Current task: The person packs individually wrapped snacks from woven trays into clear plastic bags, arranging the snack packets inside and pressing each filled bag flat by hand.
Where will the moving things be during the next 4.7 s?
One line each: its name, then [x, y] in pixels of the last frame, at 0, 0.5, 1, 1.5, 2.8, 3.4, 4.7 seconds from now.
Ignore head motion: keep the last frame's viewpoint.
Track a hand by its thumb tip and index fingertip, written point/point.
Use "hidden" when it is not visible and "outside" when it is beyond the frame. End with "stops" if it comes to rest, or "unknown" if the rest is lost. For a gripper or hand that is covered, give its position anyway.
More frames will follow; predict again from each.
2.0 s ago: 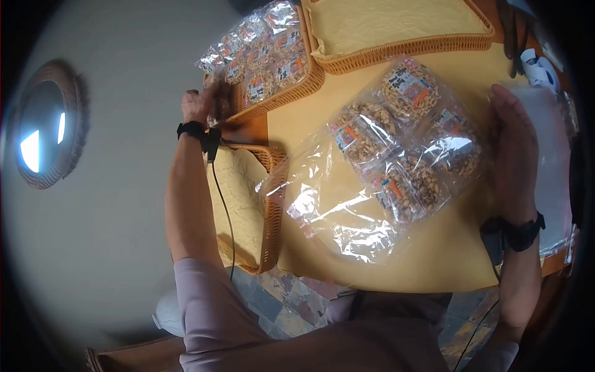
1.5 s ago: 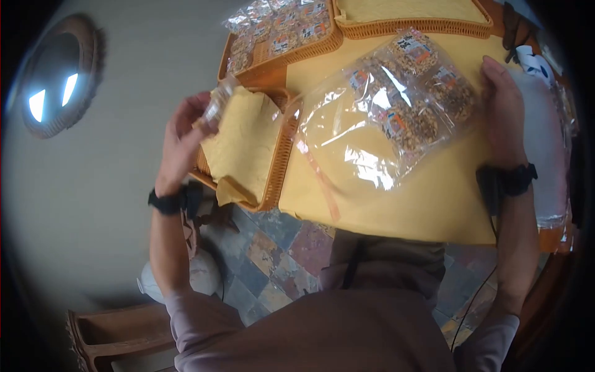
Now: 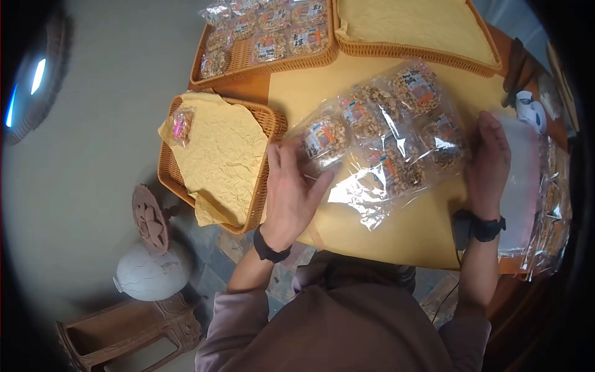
wrapped round snack packet: [322, 141] [324, 131] [324, 135] [330, 134] [335, 118] [335, 116] [332, 127]
left hand: [324, 173]/[302, 139] [309, 173]/[292, 136] [313, 167]/[305, 143] [328, 174]/[330, 143] [357, 191]/[321, 133] [354, 192]/[323, 134] [227, 56]/[209, 58]
right hand: [482, 122]/[479, 113] [487, 123]/[482, 110] [492, 157]/[487, 108] [353, 163]/[361, 95] unknown

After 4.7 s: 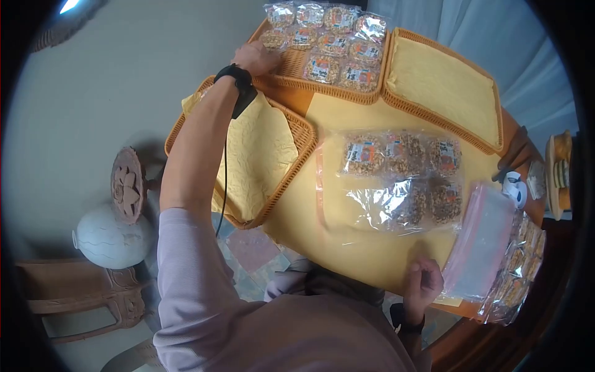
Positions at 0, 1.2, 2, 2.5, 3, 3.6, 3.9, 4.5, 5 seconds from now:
clear plastic bag of snacks: [390, 183] [390, 183] [397, 181] [393, 180] [393, 179] [399, 174] stops
wrapped round snack packet: [363, 154] [363, 154] [363, 154] [363, 154] [363, 154] [363, 154] [363, 154] [363, 154] [382, 155]
wrapped round snack packet: [263, 61] [319, 171] [333, 184] [349, 208] [361, 207] [365, 192] [368, 200] [367, 195] [375, 199]
left hand: [279, 58]/[259, 52] [324, 188]/[303, 149] [320, 182]/[314, 165] [341, 212]/[340, 192] [350, 197]/[342, 182] [349, 183]/[339, 153] [352, 182]/[341, 158] [353, 172]/[349, 144] [361, 189]/[377, 161]
right hand: [415, 265]/[417, 261] [410, 263]/[413, 257] [409, 263]/[412, 256] [408, 264]/[412, 257] [408, 264]/[411, 257] [407, 264]/[411, 256] [407, 264]/[411, 256] [447, 226]/[478, 194] [412, 198]/[443, 162]

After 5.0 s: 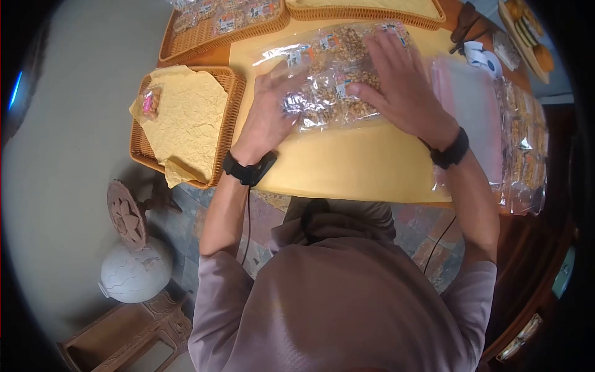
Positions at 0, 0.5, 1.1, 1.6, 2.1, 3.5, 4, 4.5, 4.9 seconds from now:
left hand: [301, 103]/[304, 70] [303, 112]/[290, 89] [300, 119]/[295, 97] [285, 98]/[289, 79] [317, 95]/[307, 60] [297, 64]/[283, 58] [283, 48]/[286, 58] stops
right hand: [355, 88]/[372, 41] [369, 98]/[382, 47] [386, 176]/[399, 143] [382, 182]/[385, 166] [381, 178]/[382, 166] unknown

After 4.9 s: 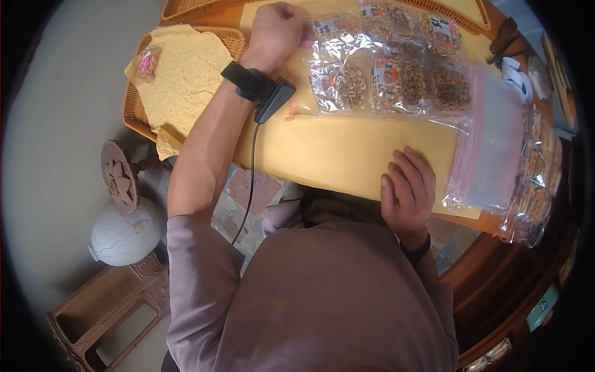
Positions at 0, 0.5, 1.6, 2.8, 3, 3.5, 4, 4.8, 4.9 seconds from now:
wrapped round snack packet: outside outside outside [237, 33] [276, 67] [334, 82] [350, 94] [339, 100] [339, 100]
left hand: [305, 17]/[305, 23] [333, 45]/[317, 28] [235, 11]/[234, 5] [224, 33]/[219, 22] [265, 71]/[258, 53] [311, 79]/[303, 69] [330, 90]/[321, 106] outside outside
right hand: [389, 177]/[393, 167] [390, 176]/[393, 168] [389, 177]/[393, 168] [389, 176]/[392, 168] [386, 179]/[391, 168] [366, 136]/[398, 79] [355, 148]/[363, 90] [389, 186]/[395, 177] [386, 184]/[386, 181]

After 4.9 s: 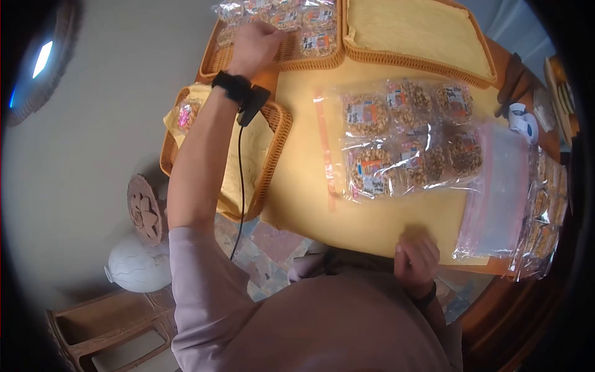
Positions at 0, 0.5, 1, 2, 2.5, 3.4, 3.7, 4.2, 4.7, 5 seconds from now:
wrapped round snack packet: [369, 171] [369, 171] [369, 171] [369, 171] [369, 171] [369, 171] [350, 167] [344, 157] [351, 160] [349, 166]
wrapped round snack packet: [318, 44] [313, 38] [298, 123] [359, 110] [358, 104] [358, 104] [364, 105] [365, 105] [374, 115] [371, 124]
left hand: [285, 32]/[278, 44] [302, 24]/[302, 28] [282, 117]/[283, 114] [343, 119]/[344, 118] [347, 183]/[344, 189] [299, 227]/[301, 227] [314, 215]/[326, 220] [307, 196]/[321, 200] [312, 182]/[319, 185] [309, 186]/[313, 192]
right hand: [403, 244]/[403, 241] [399, 245]/[398, 242] [400, 246]/[397, 243] [399, 246]/[398, 242] [406, 248]/[410, 237] [387, 147]/[370, 84] [320, 118]/[337, 86] [335, 109]/[349, 111] [341, 97]/[345, 104] [334, 95]/[338, 101]

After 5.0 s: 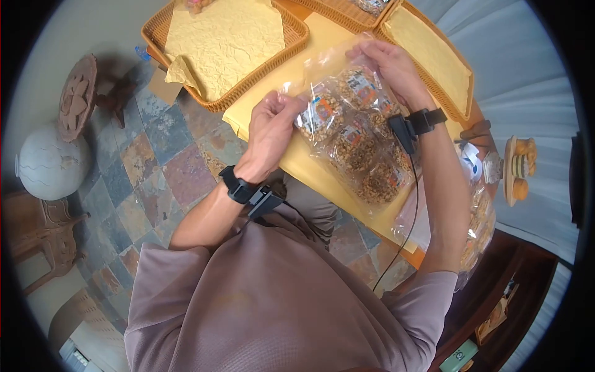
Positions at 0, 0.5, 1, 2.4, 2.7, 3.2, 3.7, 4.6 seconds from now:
clear plastic bag of snacks: [358, 126] [354, 145] [365, 128] [346, 141] [345, 143] [343, 141] stops
wrapped round snack packet: [319, 113] [316, 161] [356, 167] [354, 180] [355, 185] [355, 181] [355, 178] [351, 180]
wrapped round snack packet: [360, 88] [337, 102] [334, 113] [327, 143] stops
left hand: [302, 95]/[297, 106] [288, 145]/[290, 164] [318, 171]/[316, 174] [306, 160]/[300, 150] [309, 163]/[294, 148] [309, 160]/[296, 141] [305, 154]/[298, 144] [315, 158]/[297, 148]
right hand: [361, 44]/[355, 52] [334, 226]/[343, 174] [336, 204]/[348, 167] [358, 192]/[393, 179] [355, 204]/[392, 183] [362, 202]/[387, 179] [359, 196]/[382, 179] [354, 193]/[388, 168]

